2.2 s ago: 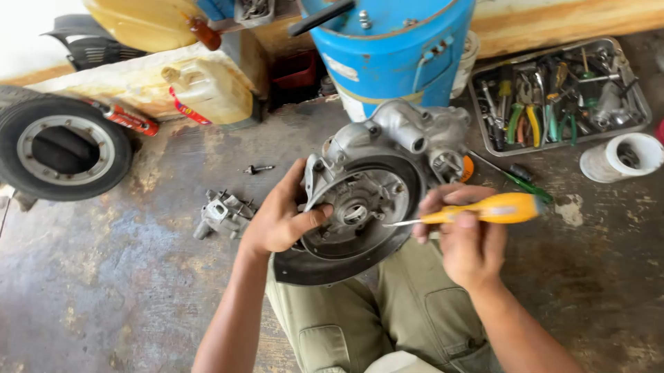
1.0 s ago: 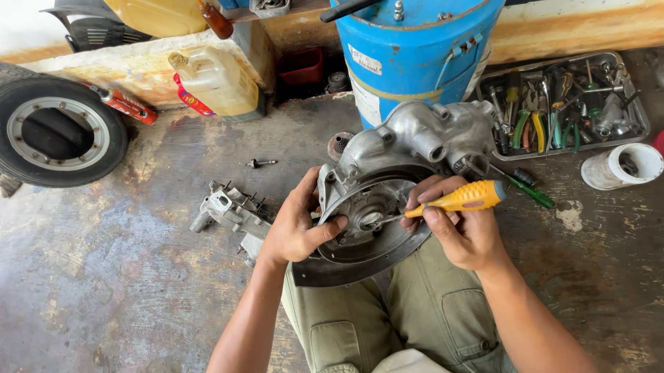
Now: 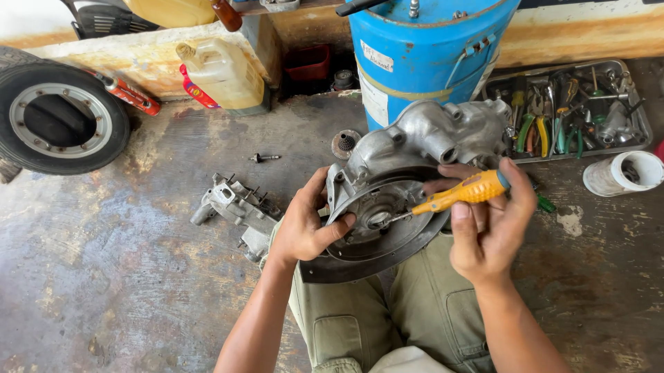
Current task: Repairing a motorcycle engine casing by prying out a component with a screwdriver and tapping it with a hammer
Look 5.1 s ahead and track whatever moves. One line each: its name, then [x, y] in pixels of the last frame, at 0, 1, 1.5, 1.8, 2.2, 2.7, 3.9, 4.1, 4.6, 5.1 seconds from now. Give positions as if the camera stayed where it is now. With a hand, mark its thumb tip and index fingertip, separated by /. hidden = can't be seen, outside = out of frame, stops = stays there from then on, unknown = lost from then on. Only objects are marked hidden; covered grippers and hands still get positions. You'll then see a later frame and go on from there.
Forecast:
silver engine casing: [391, 184] [394, 182] [392, 184] [392, 185] [407, 190] [409, 192] [397, 190] [395, 188] [397, 189] [390, 188]
yellow-handled screwdriver: [456, 195] [451, 197] [454, 195] [457, 208] [465, 240] [473, 233] [462, 217] [459, 215] [455, 209] [456, 206]
left hand: [346, 224]/[347, 176] [345, 221]/[341, 173] [344, 224]/[340, 174] [344, 225]/[338, 173] [350, 248]/[350, 193] [351, 249]/[352, 195] [347, 242]/[345, 183] [348, 241]/[345, 181] [348, 239]/[346, 182] [348, 233]/[342, 180]
right hand: [457, 205]/[501, 164] [439, 219]/[503, 178] [435, 211]/[508, 188] [440, 223]/[516, 198] [445, 261]/[527, 250] [459, 242]/[538, 239] [448, 235]/[514, 210] [446, 232]/[508, 207] [439, 228]/[500, 198] [436, 215]/[497, 183]

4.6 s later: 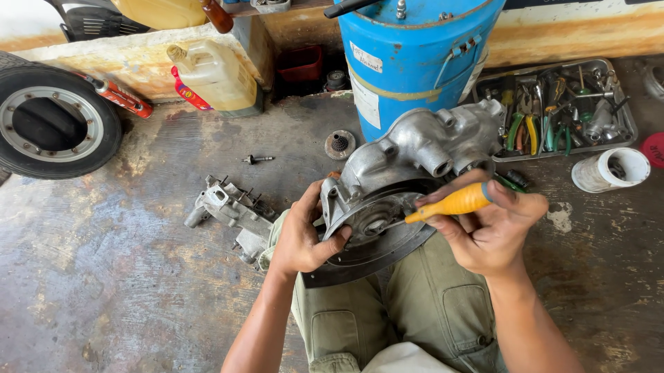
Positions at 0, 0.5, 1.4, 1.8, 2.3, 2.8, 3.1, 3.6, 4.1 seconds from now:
silver engine casing: [390, 186] [383, 186] [360, 202] [365, 197] [377, 187] [381, 186] [384, 184] [385, 182] [363, 196]
left hand: [342, 237]/[340, 180] [342, 231]/[336, 178] [297, 158]/[299, 169] [312, 185]/[312, 167] [313, 192]/[315, 165] [319, 196]/[318, 165] [319, 195]/[319, 165] [320, 194]/[320, 164] [287, 161]/[310, 164]
right hand: [431, 224]/[491, 193] [428, 212]/[488, 178] [389, 214]/[390, 194] [425, 187]/[410, 170] [475, 163]/[459, 145] [481, 164]/[470, 143] [489, 164]/[476, 138] [488, 164]/[477, 138] [406, 236]/[390, 180]

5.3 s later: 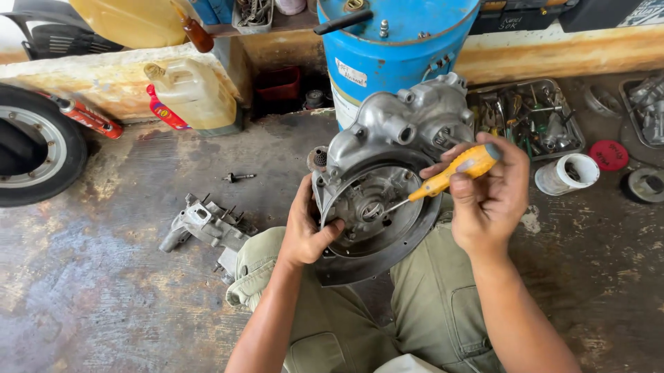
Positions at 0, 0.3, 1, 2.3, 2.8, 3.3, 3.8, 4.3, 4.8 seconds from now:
silver engine casing: [382, 174] [388, 174] [387, 176] [386, 175] [382, 175] [382, 175] [397, 178] stops
yellow-handled screwdriver: [448, 177] [443, 177] [446, 184] [434, 176] [411, 186] [416, 184] [442, 224] stops
left hand: [336, 229]/[327, 172] [342, 232]/[335, 176] [340, 230]/[331, 173] [338, 228]/[327, 171] [330, 223]/[328, 176] [330, 224]/[328, 178] [335, 237]/[335, 189] stops
right hand: [454, 177]/[484, 139] [443, 179]/[484, 144] [438, 180]/[499, 165] [434, 178]/[482, 148] [402, 204]/[446, 174] [414, 198]/[449, 155] [439, 238]/[492, 224] [442, 238]/[493, 226] [443, 233]/[495, 217]

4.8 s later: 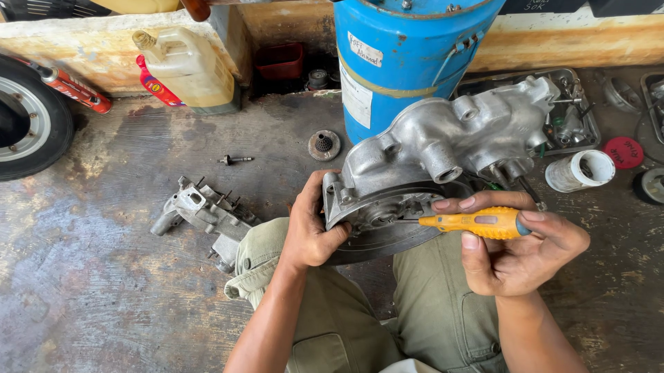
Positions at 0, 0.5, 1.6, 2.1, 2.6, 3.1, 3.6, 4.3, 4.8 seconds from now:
yellow-handled screwdriver: [468, 222] [471, 225] [461, 224] [466, 226] [461, 225] [458, 220] [442, 210] stops
right hand: [464, 236]/[530, 222] [468, 238]/[529, 231] [456, 241]/[524, 228] [467, 244]/[531, 223] [461, 241]/[521, 218] [457, 238]/[514, 211] [440, 226]/[506, 209] [436, 230]/[501, 201] [424, 224]/[511, 205]

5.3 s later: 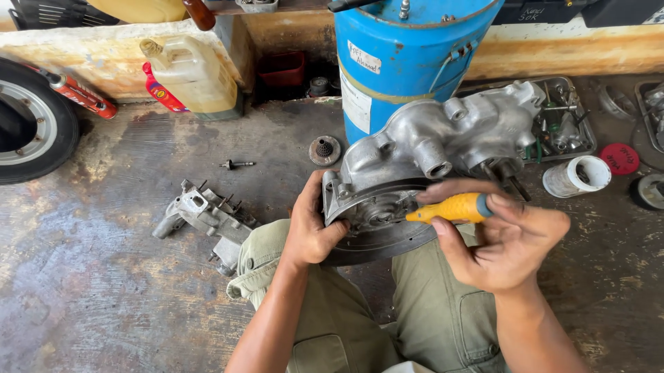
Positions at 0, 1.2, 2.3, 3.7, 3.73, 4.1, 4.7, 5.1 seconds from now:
right hand: [433, 227]/[500, 209] [437, 224]/[503, 206] [428, 215]/[499, 196] [429, 227]/[485, 200] [429, 227]/[486, 200] [433, 230]/[492, 205] [427, 222]/[488, 191] [423, 216]/[492, 179]

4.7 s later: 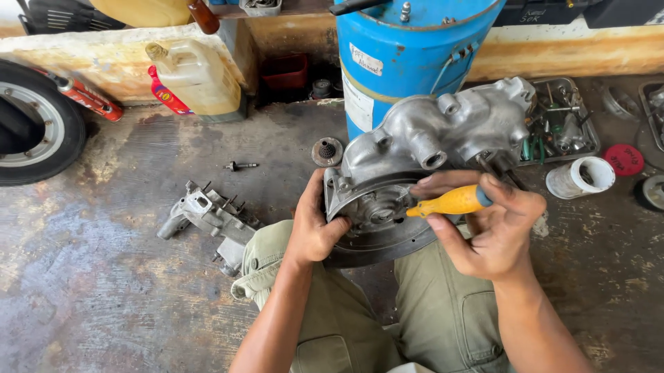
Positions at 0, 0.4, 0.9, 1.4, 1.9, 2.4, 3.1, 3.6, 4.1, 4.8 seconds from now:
right hand: [429, 221]/[489, 189] [425, 215]/[493, 177] [419, 217]/[492, 183] [424, 216]/[498, 186] [422, 209]/[500, 185] [431, 210]/[485, 170] [426, 212]/[472, 164] [421, 209]/[493, 176] [426, 212]/[493, 182] [423, 218]/[485, 174]

